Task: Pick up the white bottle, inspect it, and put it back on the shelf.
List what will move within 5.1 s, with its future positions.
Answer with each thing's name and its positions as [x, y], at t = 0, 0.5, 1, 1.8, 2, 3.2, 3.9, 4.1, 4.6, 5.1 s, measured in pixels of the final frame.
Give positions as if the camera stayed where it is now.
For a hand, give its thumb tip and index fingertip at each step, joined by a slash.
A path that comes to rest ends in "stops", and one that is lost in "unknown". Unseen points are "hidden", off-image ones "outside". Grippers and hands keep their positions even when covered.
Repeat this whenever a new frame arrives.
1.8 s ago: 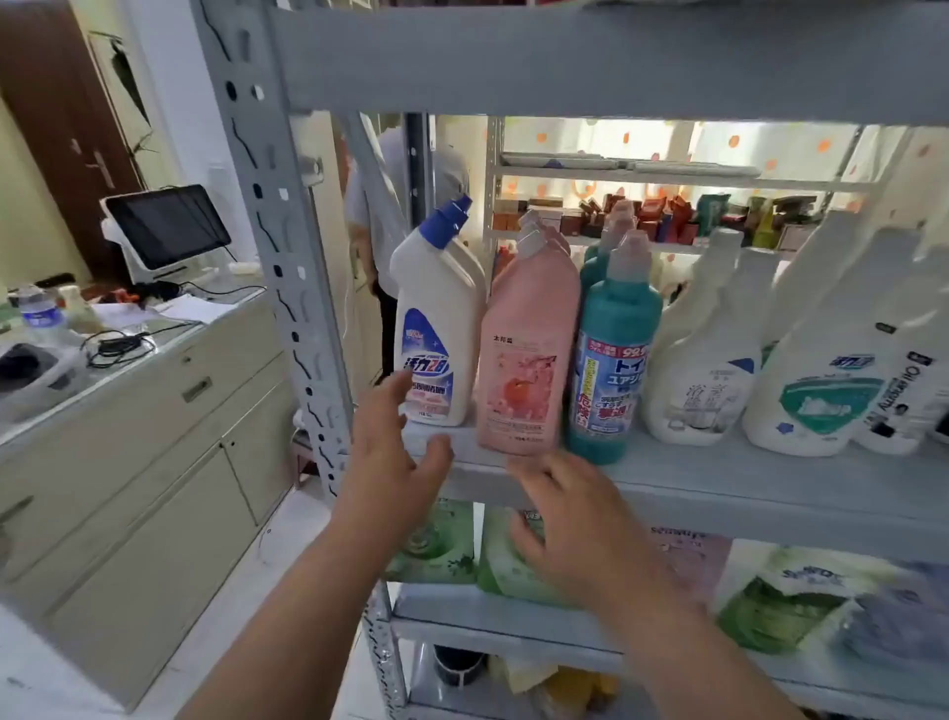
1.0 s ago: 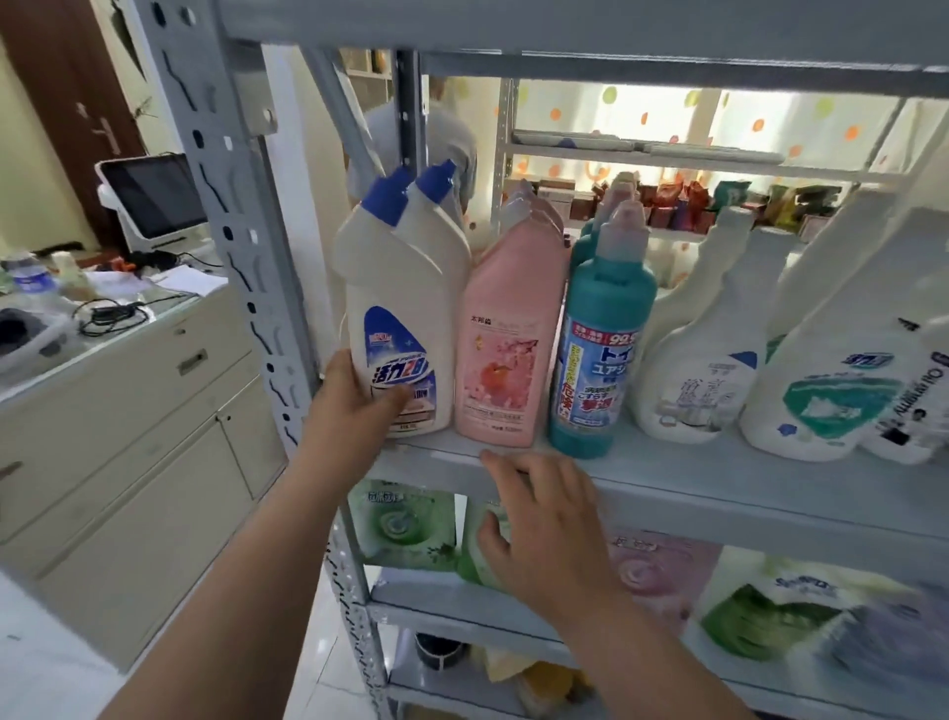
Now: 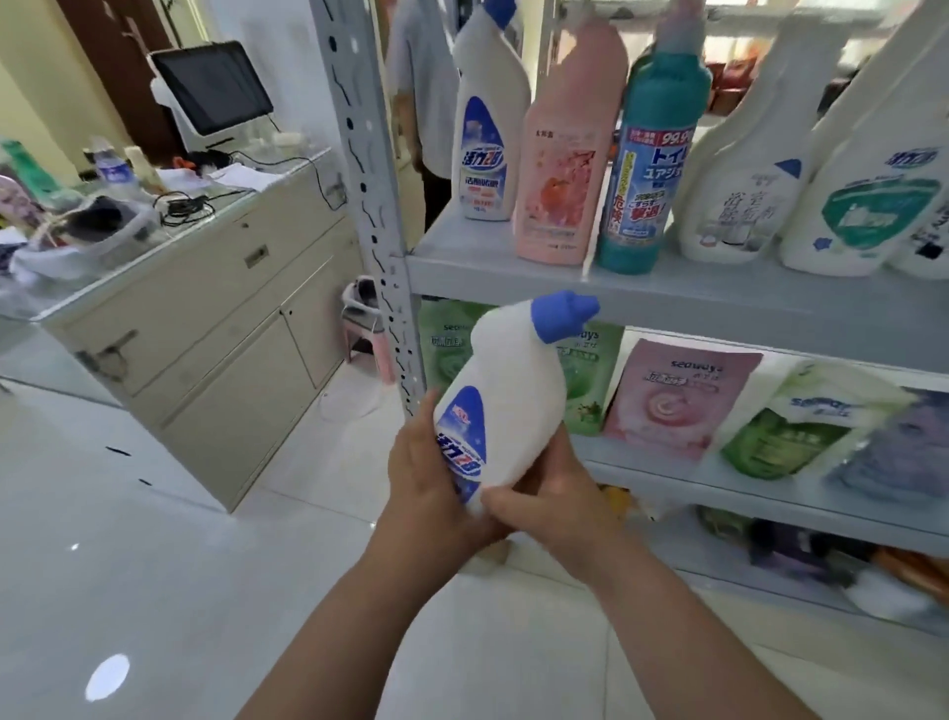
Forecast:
white bottle with blue cap: [501, 404] [464, 529] [486, 546] [539, 513] [525, 494] [408, 429] outside outside outside outside
white bottle with blue cap: [489, 119] [489, 119] [489, 119] [489, 119] [489, 119] [489, 119] [489, 119] [492, 123] [489, 142] [472, 163]
left hand: [523, 501]/[452, 406] [428, 623]/[462, 545] [436, 546]/[485, 562] [541, 525]/[548, 518] [543, 548]/[509, 497] [369, 459]/[368, 409] [485, 125]/[475, 75] [528, 114]/[464, 61] [500, 135]/[476, 103] [464, 166]/[442, 138]
right hand: [483, 506]/[497, 414] [455, 495]/[481, 479] [526, 479]/[480, 491] [562, 476]/[568, 437] [571, 458]/[569, 448] [407, 390]/[429, 338] [593, 39]/outside [587, 18]/outside outside outside

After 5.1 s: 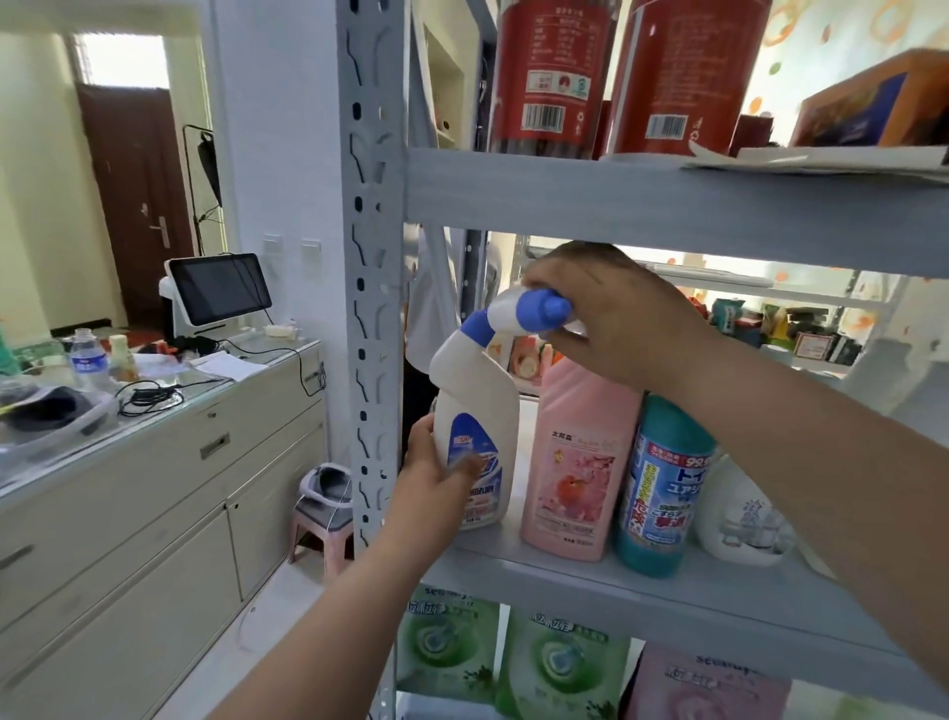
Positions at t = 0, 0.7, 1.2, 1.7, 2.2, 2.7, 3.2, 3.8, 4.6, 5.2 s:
white bottle with blue cap: [519, 312] [527, 368] [524, 367] [510, 380] stops
white bottle with blue cap: [476, 430] [485, 433] [486, 432] [488, 434] [468, 477] outside outside outside outside outside
left hand: [473, 451]/[452, 421] [468, 465]/[457, 445] [467, 465]/[463, 447] [495, 481]/[466, 457] [475, 546]/[447, 516] outside outside outside outside outside
right hand: [551, 330]/[533, 286] [510, 334]/[507, 304] [517, 324]/[498, 306] [534, 314]/[536, 302] [557, 409]/[546, 373] outside outside outside outside outside

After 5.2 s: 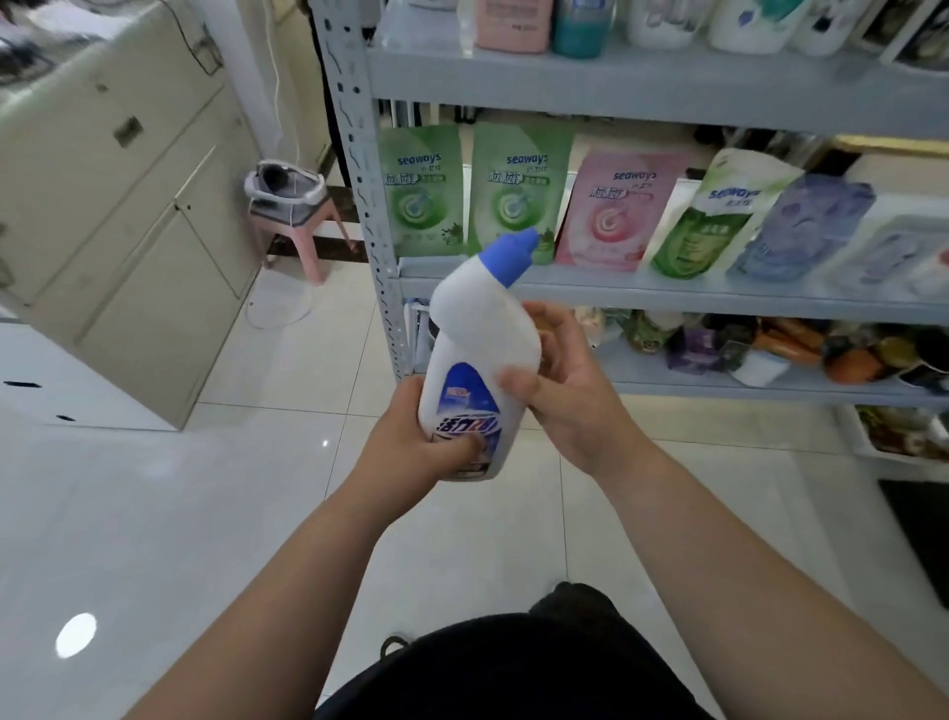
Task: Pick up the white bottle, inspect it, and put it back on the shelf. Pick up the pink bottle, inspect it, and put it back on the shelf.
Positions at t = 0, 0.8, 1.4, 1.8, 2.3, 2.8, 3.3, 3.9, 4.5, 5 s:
white bottle with blue cap: [479, 364] [584, 347] [594, 330] [518, 203] outside outside outside outside stops
pink bottle with white cap: [513, 24] [513, 24] [513, 24] [513, 24] [513, 24] [513, 24] [513, 24] [513, 24] [513, 24] outside
left hand: [482, 444]/[457, 392] [662, 377]/[602, 341] [649, 365]/[605, 317] [546, 229]/[508, 188] [441, 153]/[425, 134] [455, 128]/[451, 56] [450, 147]/[450, 71] [450, 141]/[450, 68] [469, 33]/outside outside
right hand: [494, 372]/[512, 311] [637, 343]/[612, 320] [663, 154]/[678, 204] [547, 93]/[555, 33] outside outside outside outside [600, 45]/[603, 34] [605, 72]/[612, 73]

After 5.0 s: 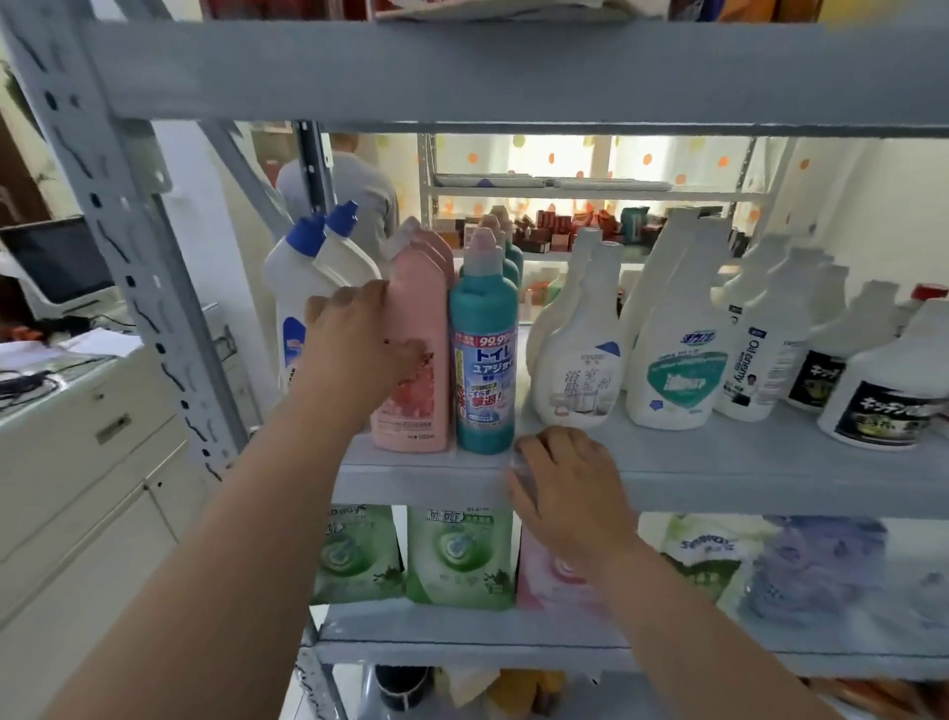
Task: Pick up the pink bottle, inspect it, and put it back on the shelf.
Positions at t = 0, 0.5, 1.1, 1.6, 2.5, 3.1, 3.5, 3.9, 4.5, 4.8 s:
pink bottle with white cap: [414, 349] [414, 392] [452, 629] outside outside outside outside outside outside outside
left hand: [413, 336]/[387, 302] [396, 349]/[377, 316] [401, 624]/[420, 597] outside outside outside outside outside outside outside
right hand: [514, 472]/[528, 458] [514, 492]/[522, 450] [464, 614]/[464, 591] outside/[379, 715] [460, 710]/[447, 689] [497, 697]/[530, 626] outside outside [310, 691]/outside [270, 715]/outside

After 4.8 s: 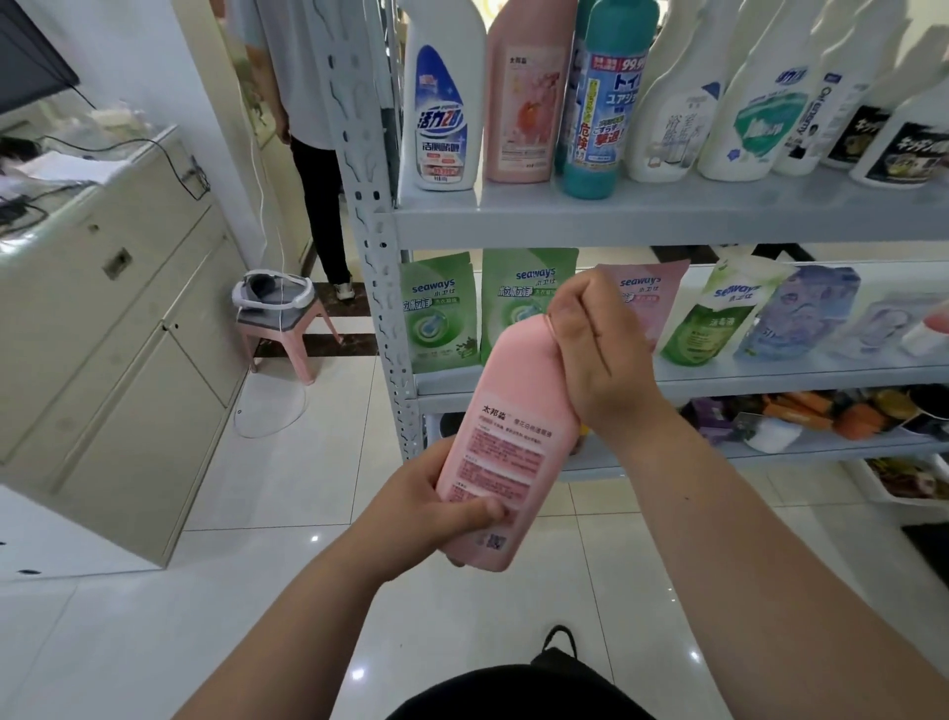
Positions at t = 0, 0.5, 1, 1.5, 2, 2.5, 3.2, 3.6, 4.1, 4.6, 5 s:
pink bottle with white cap: [512, 438] [546, 345] [639, 196] [732, 95] [710, 88] [701, 86] [683, 121] stops
pink bottle with white cap: [526, 92] [526, 92] [526, 92] [526, 92] [535, 82] [539, 94] [520, 111] [529, 257] [523, 386] [538, 424] [592, 418]
left hand: [508, 501]/[501, 457] [529, 403]/[508, 338] [591, 259]/[603, 202] [571, 89]/[560, 10] [552, 60]/outside [558, 60]/outside [554, 151]/[522, 118] [519, 264]/[526, 243] [483, 405]/[502, 377] [551, 411]/[596, 442] [615, 414]/[625, 419]
right hand: [565, 295]/[553, 308] [539, 312]/[548, 298] [617, 208]/[632, 192] [678, 117]/[753, 80] [645, 130]/[739, 75] [631, 170]/[729, 119] [630, 253]/[667, 207] [566, 280]/[549, 271] [515, 431]/[525, 390] [550, 402]/[545, 394] [627, 358]/[585, 389]

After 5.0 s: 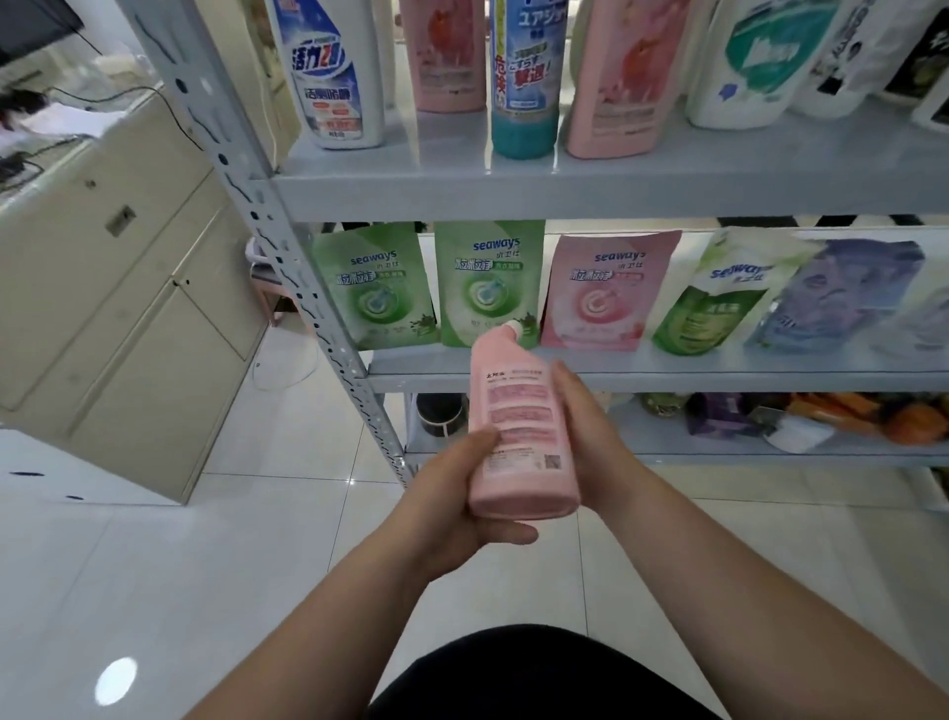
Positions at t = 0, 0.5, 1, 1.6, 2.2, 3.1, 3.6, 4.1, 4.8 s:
pink bottle with white cap: [519, 423] [530, 409] [516, 368] [475, 384] [488, 390] [481, 434] [416, 354] [405, 320] [557, 79]
left hand: [505, 436]/[528, 438] [556, 441]/[582, 438] [527, 424]/[520, 373] [478, 431]/[469, 393] [497, 441]/[497, 421] [468, 509]/[472, 458] [387, 441]/[361, 379] [312, 390]/[310, 321] outside
right hand: [547, 362]/[496, 396] [574, 338]/[562, 360] [507, 366]/[522, 344] [485, 369]/[486, 356] [506, 357]/[488, 360] [504, 269]/[499, 303] [356, 384]/[397, 310] [350, 315]/[367, 288] [553, 22]/outside

